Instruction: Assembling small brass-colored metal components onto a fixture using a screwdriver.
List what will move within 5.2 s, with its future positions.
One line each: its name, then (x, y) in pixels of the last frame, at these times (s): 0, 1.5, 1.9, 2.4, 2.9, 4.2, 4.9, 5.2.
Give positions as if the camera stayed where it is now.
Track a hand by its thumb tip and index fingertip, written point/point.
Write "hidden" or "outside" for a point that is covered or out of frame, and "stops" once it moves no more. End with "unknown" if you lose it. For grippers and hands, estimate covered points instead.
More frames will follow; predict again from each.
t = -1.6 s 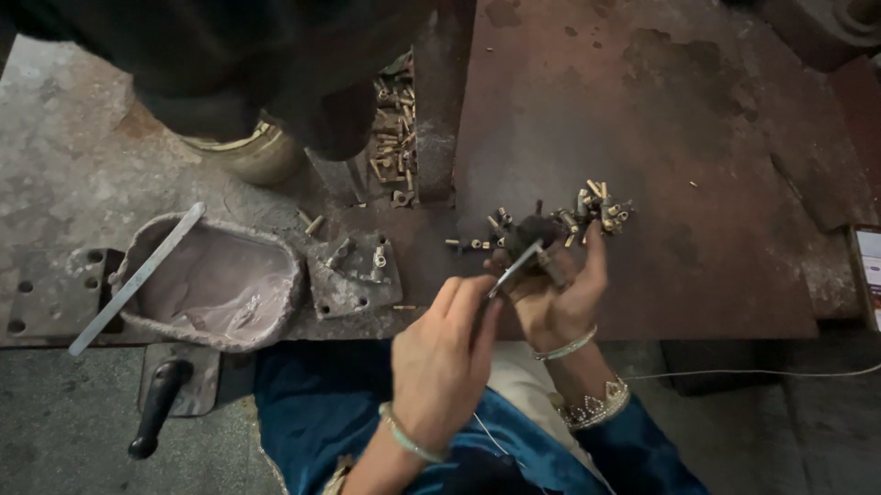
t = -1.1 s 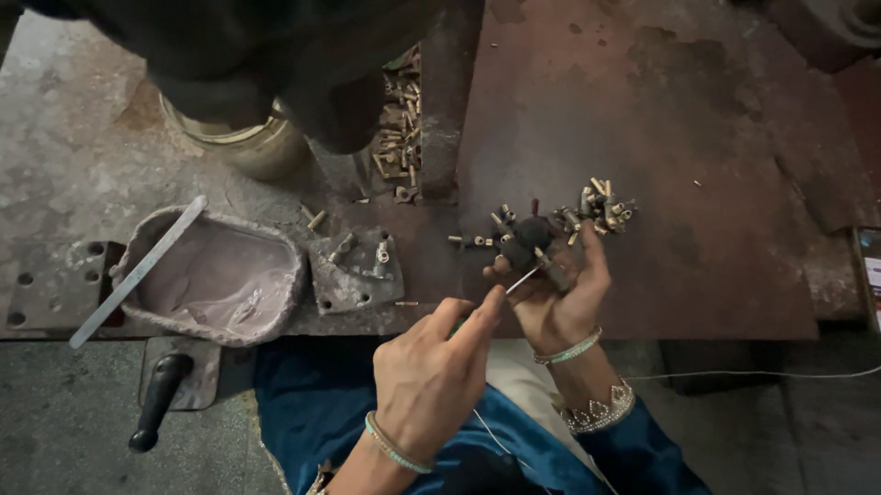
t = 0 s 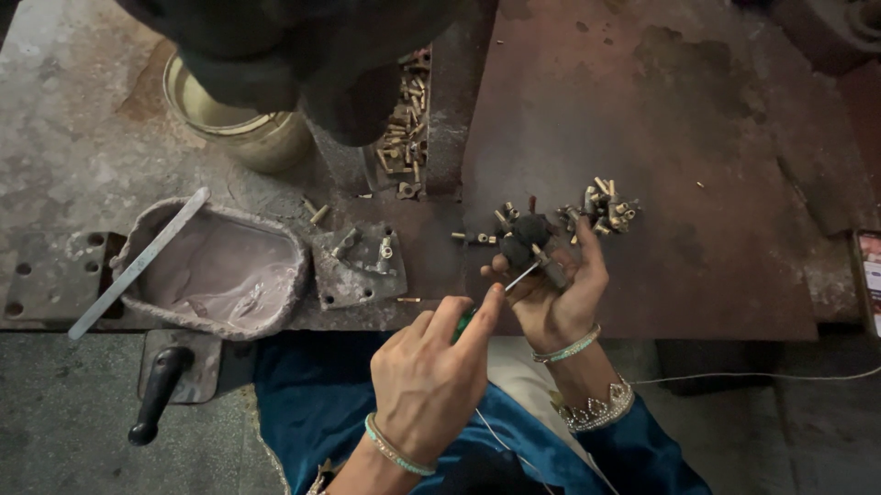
left hand: (471, 336)/(499, 286) (470, 341)/(481, 318) (472, 351)/(482, 321) (484, 336)/(479, 303) (493, 330)/(479, 308) (473, 352)/(490, 298) (488, 337)/(482, 294) (483, 338)/(477, 305)

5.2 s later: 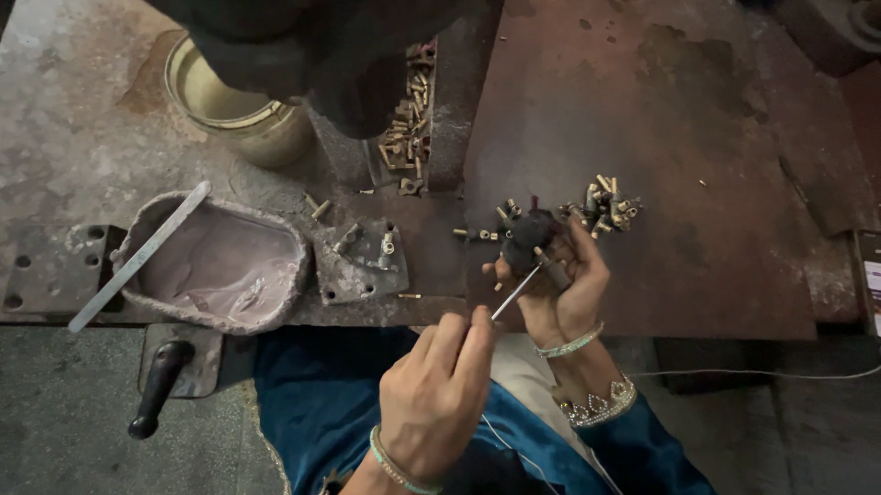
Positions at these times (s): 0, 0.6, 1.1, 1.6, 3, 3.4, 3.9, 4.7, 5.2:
green-handled screwdriver: (490, 320) (493, 319) (493, 316) (529, 287) (561, 279) (544, 267) (533, 261) stops
dark cloth rag: (531, 235) (534, 233) (536, 232) (521, 240) (549, 241) (544, 234) (553, 238) stops
left hand: (486, 342)/(481, 308) (504, 330)/(484, 295) (501, 328)/(484, 290) (528, 295)/(520, 268) (557, 285)/(549, 255) (551, 277)/(535, 255) (546, 271)/(535, 262) (549, 268)/(536, 269) (551, 271)/(540, 260)
right hand: (582, 221)/(536, 221) (585, 218)/(533, 221) (588, 218)/(537, 221) (561, 232)/(515, 229) (587, 250)/(560, 250) (590, 236)/(551, 235) (591, 250)/(564, 236) (610, 247)/(561, 231) (616, 243)/(570, 231)

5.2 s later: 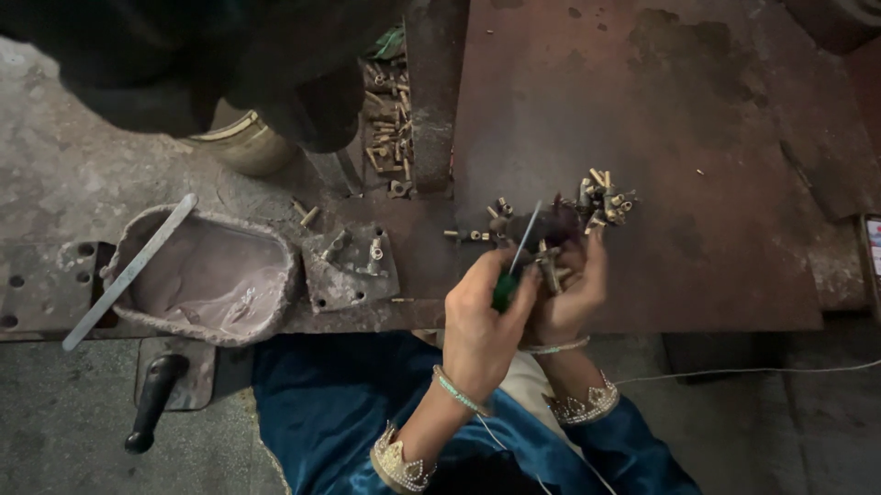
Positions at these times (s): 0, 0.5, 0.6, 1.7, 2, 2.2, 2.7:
green-handled screwdriver: (513, 264) (512, 258) (517, 258) (567, 202) (516, 220) (455, 213) (469, 232)
dark cloth rag: (542, 231) (540, 236) (542, 236) (613, 156) (611, 162) (642, 155) (626, 223)
left hand: (531, 270)/(521, 258) (525, 270)/(515, 262) (530, 267)/(524, 261) (581, 216)/(561, 207) (524, 233)/(513, 222) (466, 226)/(457, 215) (472, 248)/(472, 231)
right hand: (602, 236)/(555, 226) (568, 249)/(563, 225) (585, 246)/(570, 226) (615, 151)/(621, 166) (646, 147)/(614, 164) (673, 159)/(664, 143) (611, 237)/(613, 218)

